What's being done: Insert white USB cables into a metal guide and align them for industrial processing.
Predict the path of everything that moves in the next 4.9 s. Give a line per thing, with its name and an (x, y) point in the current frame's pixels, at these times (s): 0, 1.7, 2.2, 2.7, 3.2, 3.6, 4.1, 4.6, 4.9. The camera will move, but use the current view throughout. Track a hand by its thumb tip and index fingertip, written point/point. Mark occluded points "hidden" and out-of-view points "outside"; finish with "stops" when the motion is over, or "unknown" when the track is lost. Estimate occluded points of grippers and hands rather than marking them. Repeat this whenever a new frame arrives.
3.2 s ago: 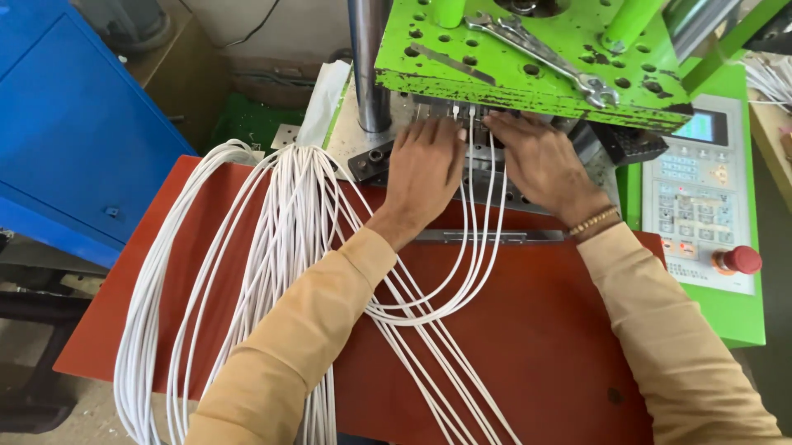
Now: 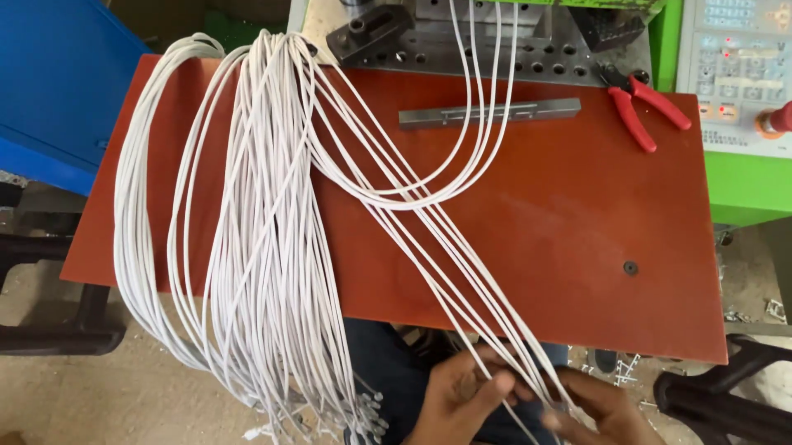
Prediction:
bunch of four white USB cables: (476, 297) (444, 353) (441, 353) (502, 406) (541, 366) (534, 376) (527, 381) (543, 343) (525, 355)
left hand: (494, 364)/(510, 356) (631, 398)/(595, 392) (639, 340)/(607, 359) (646, 289)/(638, 307) (600, 235)/(603, 242) (634, 257)/(647, 279) (661, 270)/(645, 294) (601, 213)/(608, 213) (598, 223)/(601, 192)

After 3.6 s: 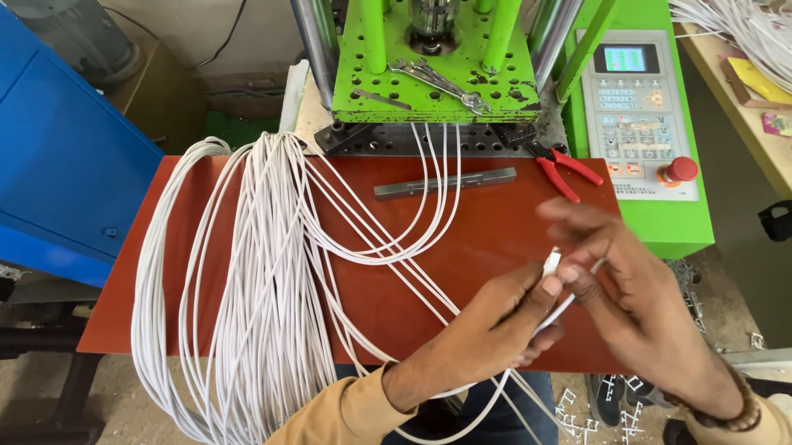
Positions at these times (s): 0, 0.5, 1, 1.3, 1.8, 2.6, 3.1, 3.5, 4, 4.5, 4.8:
bunch of four white USB cables: (495, 383) (490, 390) (501, 357) (490, 372) (493, 363) (495, 357) (476, 308) (471, 274) (468, 297) (483, 315) (478, 315)
slotted metal guide bar: (445, 183) (445, 183) (445, 183) (445, 183) (445, 183) (445, 183) (445, 183) (438, 184) (474, 209) (483, 202) (473, 205)
left hand: (554, 278)/(572, 297) (575, 287)/(574, 310) (529, 248)/(538, 249) (530, 257)/(532, 234) (527, 256)/(533, 230) (547, 267)/(558, 284) (497, 180)/(511, 202) (473, 188)/(487, 163) (492, 220)/(491, 194) (453, 232)/(459, 210) (459, 230)/(459, 211)
right hand: (567, 272)/(572, 260) (569, 274)/(527, 239) (562, 270)/(543, 235) (553, 283)/(541, 262) (559, 273)/(549, 264) (587, 216)/(543, 183) (517, 250)/(494, 223) (532, 211)/(534, 193) (516, 233)/(506, 216) (505, 231)/(502, 213) (492, 225)/(485, 205)

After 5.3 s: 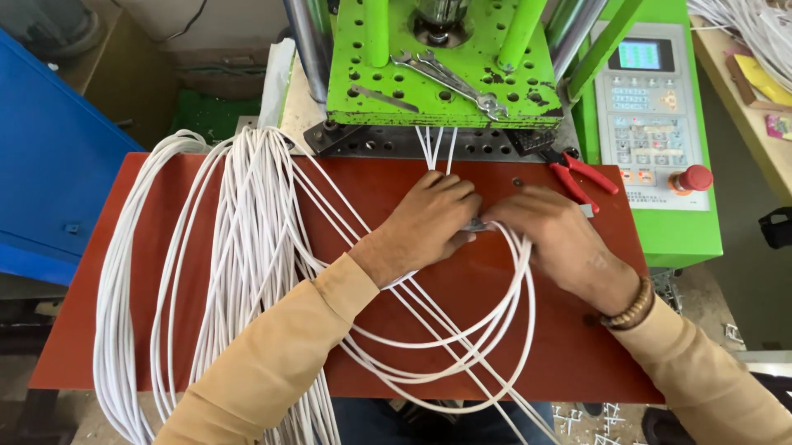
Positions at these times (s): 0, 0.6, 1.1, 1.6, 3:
bunch of four white USB cables: (485, 340) (494, 339) (506, 343) (507, 338) (501, 340)
slotted metal guide bar: (483, 224) (490, 222) (499, 223) (502, 222) (506, 212)
right hand: (513, 238)/(495, 219) (527, 230)/(513, 219) (545, 222)/(556, 198) (554, 229)/(546, 216) (565, 278)/(588, 250)

